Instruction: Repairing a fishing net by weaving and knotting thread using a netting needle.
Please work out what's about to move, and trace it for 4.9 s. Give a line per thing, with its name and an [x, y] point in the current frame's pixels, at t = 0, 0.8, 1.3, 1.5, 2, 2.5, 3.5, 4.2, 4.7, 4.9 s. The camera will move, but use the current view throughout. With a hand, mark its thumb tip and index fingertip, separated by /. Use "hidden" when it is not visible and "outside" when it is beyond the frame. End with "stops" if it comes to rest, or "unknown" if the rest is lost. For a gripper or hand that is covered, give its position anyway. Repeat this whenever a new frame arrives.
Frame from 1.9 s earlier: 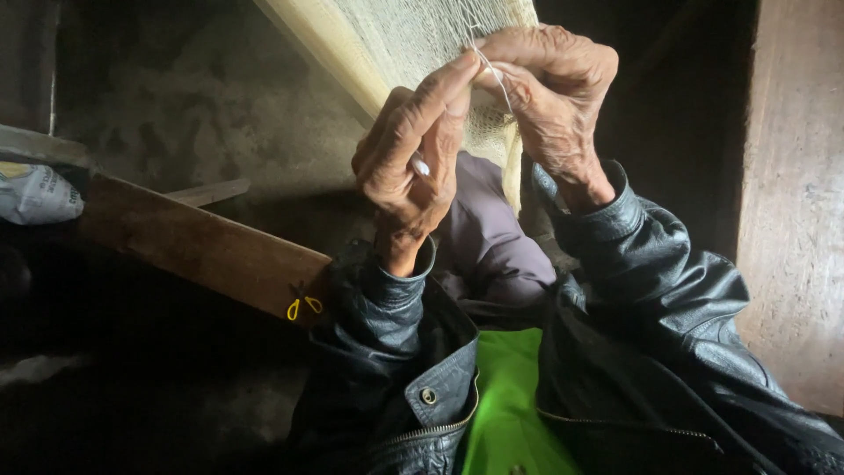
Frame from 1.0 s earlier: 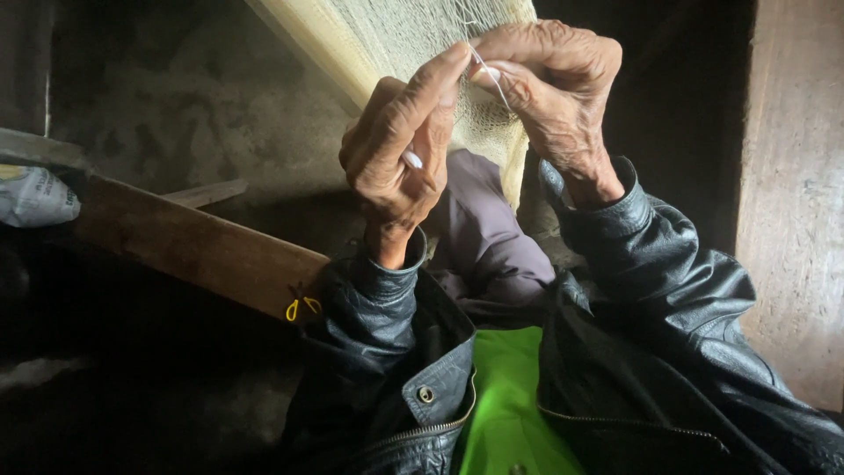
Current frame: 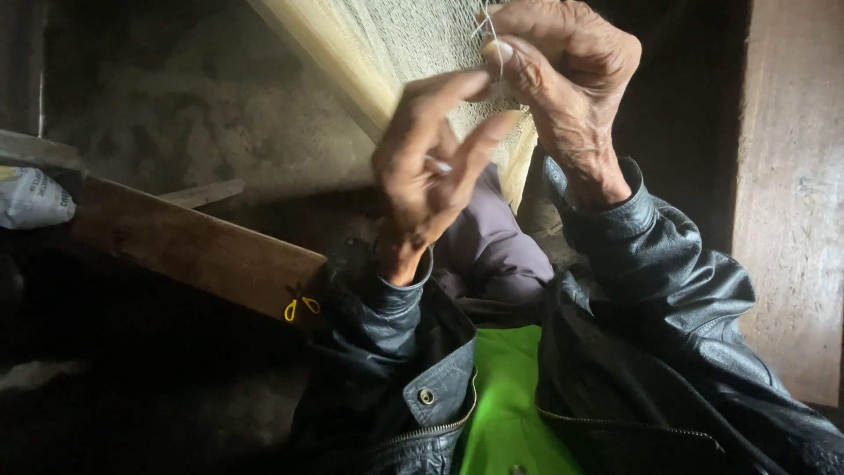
netting needle wound with white thread: [438, 166] [389, 125] [390, 128] [393, 132] [370, 147] [401, 142] [419, 167] [402, 180] [430, 153] [428, 136]
cream fishing net: [406, 45] [417, 18] [416, 18] [413, 20] [415, 25] [413, 1] [406, 24] [417, 44] [422, 54] [422, 50]
left hand: [510, 135]/[474, 94] [458, 69]/[458, 45] [454, 71]/[454, 47] [459, 72]/[460, 52] [433, 81]/[429, 61] [469, 72]/[470, 48] [466, 109]/[458, 74] [440, 217]/[458, 97] [416, 152]/[425, 152] [413, 143]/[434, 126]
right hand: [493, 45]/[493, 24] [490, 51]/[487, 38] [493, 57]/[490, 39] [488, 62]/[485, 44] [494, 60]/[498, 40] [502, 69]/[499, 47] [488, 85]/[488, 56] [490, 70]/[483, 64] [507, 61]/[506, 58] [515, 62]/[513, 59]

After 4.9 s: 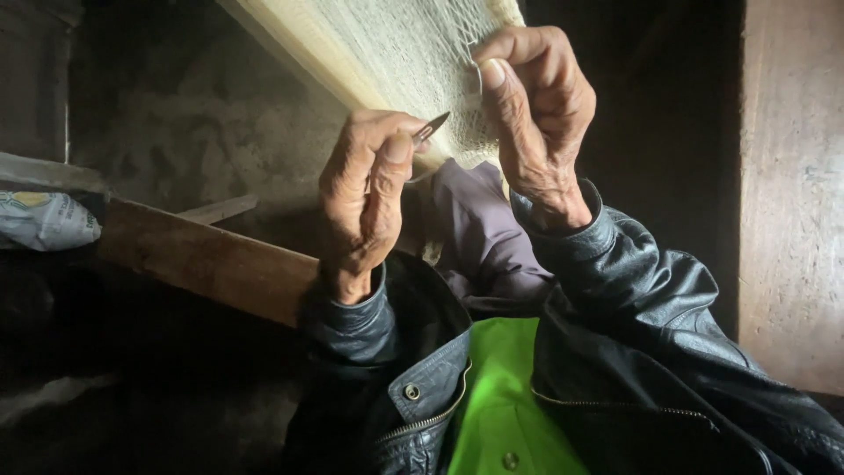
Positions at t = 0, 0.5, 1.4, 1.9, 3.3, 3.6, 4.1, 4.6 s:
netting needle wound with white thread: [413, 140] [421, 113] [433, 115] [430, 115] [462, 103] [464, 96] [454, 105] [461, 84]
cream fishing net: [402, 61] [406, 57] [416, 65] [416, 67] [396, 36] [392, 21] [400, 47] [392, 32]
left hand: [398, 146]/[419, 130] [408, 123]/[418, 102] [427, 119]/[431, 102] [423, 120]/[427, 104] [448, 110]/[446, 134] [455, 102]/[446, 76] [434, 177]/[426, 129] [435, 113]/[429, 82]
right hand: [489, 66]/[489, 63] [494, 71]/[491, 65] [500, 78]/[499, 70] [493, 84]/[493, 76] [481, 100]/[491, 107] [489, 96]/[489, 102] [493, 78]/[496, 82] [479, 96]/[532, 85]

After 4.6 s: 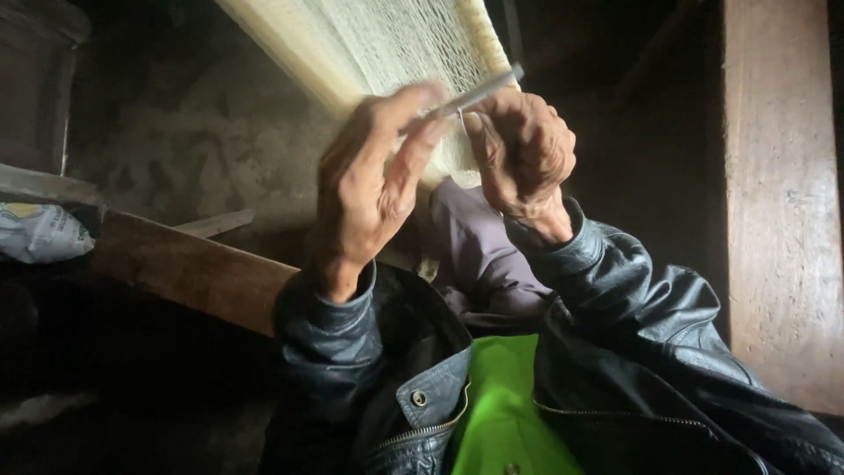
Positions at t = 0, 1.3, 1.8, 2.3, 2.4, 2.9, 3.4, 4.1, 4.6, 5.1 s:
netting needle wound with white thread: [459, 103] hidden hidden hidden hidden hidden [453, 131] [396, 158] [301, 161] [392, 118]
cream fishing net: [396, 55] [327, 65] [323, 58] [303, 63] [293, 59] [271, 57] [381, 77] [403, 80] [401, 88] [411, 84]
left hand: [435, 129]/[430, 101] [525, 36]/[548, 17] unknown
right hand: [475, 115]/[524, 105] [502, 109]/[521, 82] [565, 110]/[537, 124] [476, 90]/[509, 91] [477, 84]/[509, 78] [472, 87]/[494, 47] [478, 139]/[491, 79] [463, 97]/[483, 105] [458, 97]/[482, 106] [477, 102]/[499, 86]

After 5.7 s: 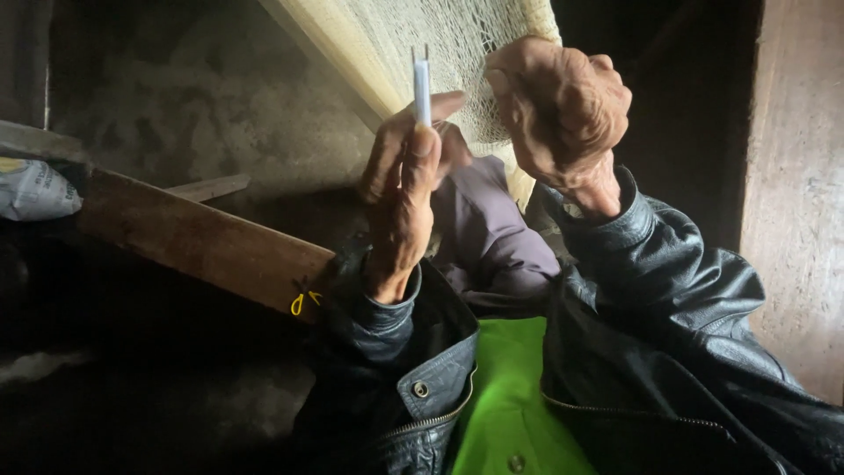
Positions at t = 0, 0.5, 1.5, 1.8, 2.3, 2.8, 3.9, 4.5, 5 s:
netting needle wound with white thread: [422, 106] [431, 163] [314, 171] [366, 119] [379, 116] [340, 144] [291, 255] [304, 264] [311, 254]
cream fishing net: [435, 55] [431, 60] [441, 67] [436, 58] [427, 56] [429, 68] stops
left hand: [427, 142]/[445, 114] [447, 185]/[425, 152] [395, 149]/[390, 138] [441, 184]/[416, 102] [447, 110]/[442, 101] [412, 140]/[412, 150] [370, 231]/[361, 253] [362, 255]/[357, 275] [353, 240]/[364, 263]
right hand: [500, 66]/[506, 64] [498, 65]/[506, 61] [502, 68]/[512, 69] [497, 69]/[510, 67] [492, 73]/[504, 66] [496, 72]/[504, 67] [500, 75]/[516, 74] [502, 75]/[520, 76] [502, 75]/[523, 78]

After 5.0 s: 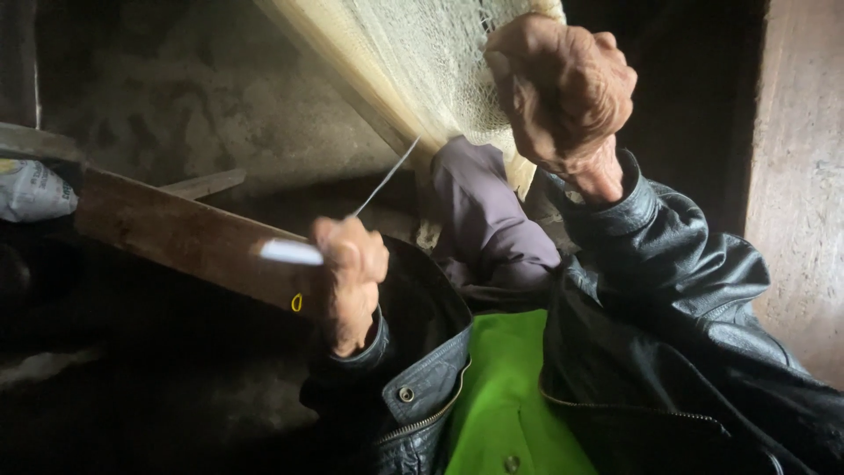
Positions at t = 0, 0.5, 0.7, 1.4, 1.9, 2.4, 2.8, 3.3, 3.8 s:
netting needle wound with white thread: [301, 253] [295, 207] [317, 141] [337, 87] [341, 78] [362, 82] [345, 121] [307, 137] [334, 161]
cream fishing net: [419, 59] [421, 58] [426, 55] [428, 50] [432, 49] [435, 51] [433, 58] [425, 58] [426, 60]
left hand: [343, 238]/[356, 261] [346, 189]/[377, 172] [333, 135]/[368, 116] [325, 72]/[371, 66] [321, 63]/[371, 58] [353, 71]/[398, 79] [347, 120]/[396, 146] [327, 140]/[370, 138] [367, 163]/[410, 150]
right hand: [494, 60]/[516, 63] [497, 59]/[492, 82] [499, 72]/[592, 63] [498, 71]/[515, 76] [498, 74]/[540, 72] [504, 74]/[502, 86] [502, 82]/[591, 77] [516, 84]/[550, 109] [510, 79]/[498, 84]

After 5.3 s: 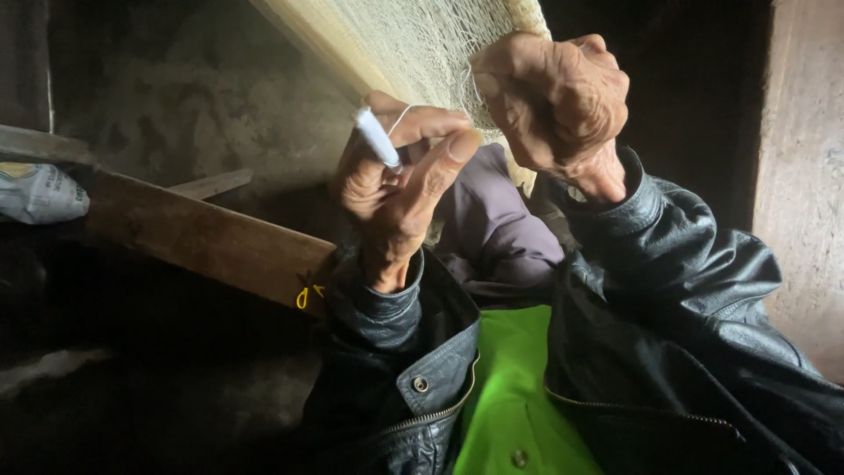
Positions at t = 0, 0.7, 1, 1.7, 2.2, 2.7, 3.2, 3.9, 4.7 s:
netting needle wound with white thread: [381, 142] [397, 129] [391, 127] [319, 149] [327, 178] [285, 195] [310, 240] [320, 222] [329, 217]
cream fishing net: [415, 55] [415, 47] [404, 39] [386, 80] [396, 86] [395, 90] [396, 92] [408, 88] [401, 95]
left hand: [438, 140]/[430, 132] [388, 136]/[465, 81] [395, 132]/[429, 106] [401, 151]/[406, 154] [409, 160]/[408, 158] [370, 155]/[375, 138] [392, 184]/[384, 176] [397, 245]/[385, 151] [405, 166]/[414, 146]
right hand: [499, 66]/[490, 75] [501, 69]/[509, 72] [502, 78]/[499, 80] [461, 120]/[494, 127] [458, 109]/[509, 107] [454, 115]/[470, 110] [458, 111]/[476, 112] [462, 113]/[482, 120] [454, 116]/[459, 115]

